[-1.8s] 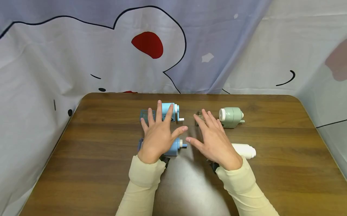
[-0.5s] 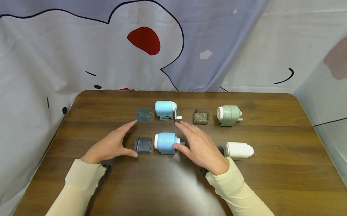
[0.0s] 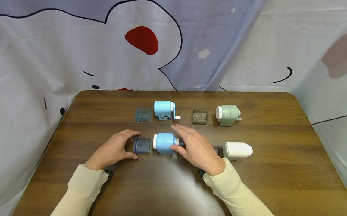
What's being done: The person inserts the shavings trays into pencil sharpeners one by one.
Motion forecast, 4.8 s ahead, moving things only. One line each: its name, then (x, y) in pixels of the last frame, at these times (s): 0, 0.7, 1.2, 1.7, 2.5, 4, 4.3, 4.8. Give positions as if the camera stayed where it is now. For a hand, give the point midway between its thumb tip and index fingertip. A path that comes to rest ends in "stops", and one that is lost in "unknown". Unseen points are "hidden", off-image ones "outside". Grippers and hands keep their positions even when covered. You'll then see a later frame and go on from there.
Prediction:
dark blue translucent shavings tray: (142, 145) (145, 143) (147, 142) (150, 141) (151, 143) hidden hidden hidden
left hand: (138, 144) (141, 143) (146, 142) (150, 142) (150, 143) (158, 147) stops

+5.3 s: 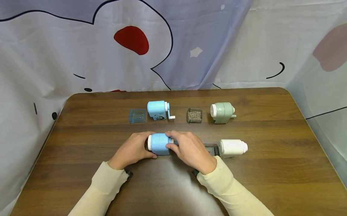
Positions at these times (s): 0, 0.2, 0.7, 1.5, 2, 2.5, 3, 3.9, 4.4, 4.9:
left hand: (157, 145) (158, 145) (157, 142) (171, 134) (198, 139) (206, 146) (203, 148) (203, 150) (205, 151) (207, 151)
right hand: (164, 140) (164, 139) (164, 138) (197, 129) (222, 129) (228, 137) (229, 143) (230, 146) stops

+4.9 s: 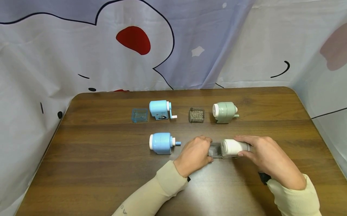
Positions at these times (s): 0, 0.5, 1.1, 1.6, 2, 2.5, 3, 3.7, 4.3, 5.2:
left hand: (209, 151) (210, 152) (213, 152) (214, 152) (215, 152) (217, 150) (219, 150) (221, 151) (222, 150) (183, 118)
right hand: (233, 146) (232, 145) (232, 146) (232, 146) (231, 146) (231, 147) (231, 146) (231, 146) (231, 146) (217, 112)

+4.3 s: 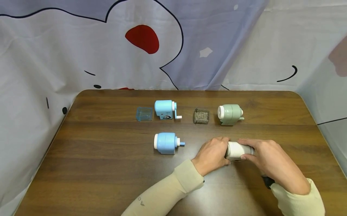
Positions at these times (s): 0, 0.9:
left hand: (226, 152) (190, 119)
right hand: (236, 149) (224, 114)

